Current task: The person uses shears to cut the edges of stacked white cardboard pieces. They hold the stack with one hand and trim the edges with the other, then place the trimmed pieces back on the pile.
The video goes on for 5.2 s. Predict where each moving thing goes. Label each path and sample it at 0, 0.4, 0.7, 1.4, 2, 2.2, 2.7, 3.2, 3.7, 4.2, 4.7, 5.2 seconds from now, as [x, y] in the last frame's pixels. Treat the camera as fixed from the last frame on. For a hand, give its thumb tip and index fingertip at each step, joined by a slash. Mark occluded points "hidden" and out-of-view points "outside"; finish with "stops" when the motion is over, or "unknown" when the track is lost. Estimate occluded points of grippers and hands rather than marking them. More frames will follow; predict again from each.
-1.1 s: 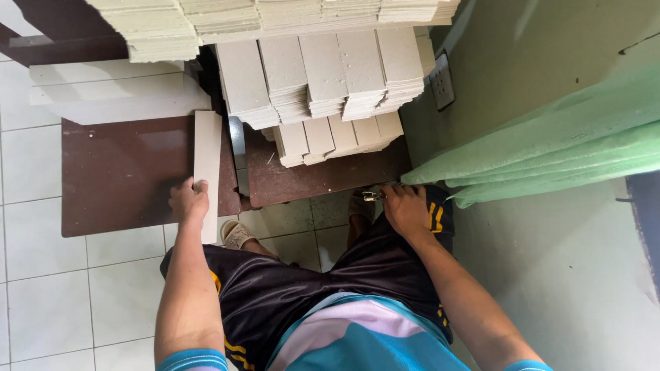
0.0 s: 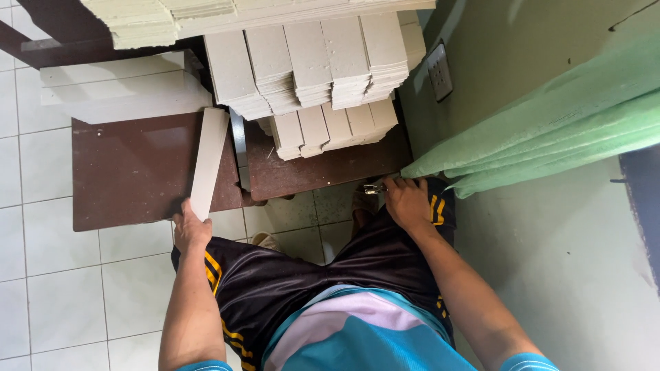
white cardboard strip bundle with punched hole: [208, 165] [208, 166] [207, 165] [177, 191] stops
white cardboard strip bundle: hidden hidden hidden hidden outside outside outside outside outside outside outside [267, 192]
metal plier-style hole punch: [375, 188] [372, 188] [372, 187] outside hidden hidden hidden hidden hidden outside [437, 120] [318, 228]
right hand: [389, 191]/[388, 186] [387, 191]/[385, 184] [385, 193]/[384, 184] outside unknown

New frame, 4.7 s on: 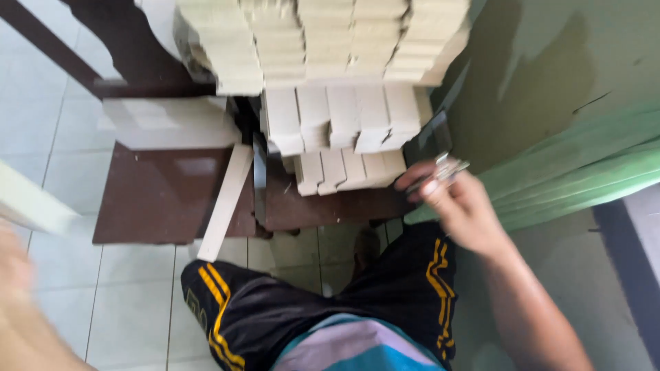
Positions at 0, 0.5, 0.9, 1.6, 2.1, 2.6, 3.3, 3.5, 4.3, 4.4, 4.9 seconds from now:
white cardboard strip bundle with punched hole: [225, 203] [225, 203] [225, 203] [225, 203] [233, 211] [209, 231] [270, 247] [247, 259] [318, 223] [319, 224] [329, 226]
white cardboard strip bundle: [31, 199] [287, 234] [300, 228] [301, 233] [299, 228] [294, 226] [294, 242] [289, 245] [300, 228] [299, 228] [300, 221]
metal plier-style hole punch: [441, 173] [331, 270] [342, 259] [343, 264] [340, 258] [337, 258] [342, 274] [340, 275] [340, 258] [339, 257] [342, 252]
left hand: [53, 205]/[24, 189] [289, 241]/[288, 243] [300, 235]/[320, 238] [308, 242]/[321, 240] [233, 264]/[206, 245] [193, 283]/[173, 270] [239, 290]/[230, 268] [213, 302]/[206, 279] [277, 254]/[276, 235] [277, 255]/[276, 236] [286, 258]/[286, 234]
right hand: [421, 183]/[404, 177] [322, 268]/[320, 276] [330, 258]/[330, 265] [323, 271]/[331, 268] [321, 266]/[327, 262] [320, 266]/[321, 262] [325, 287]/[326, 276] [322, 290]/[323, 278] [325, 269]/[329, 261] [324, 267]/[328, 259] [327, 259]/[331, 254]

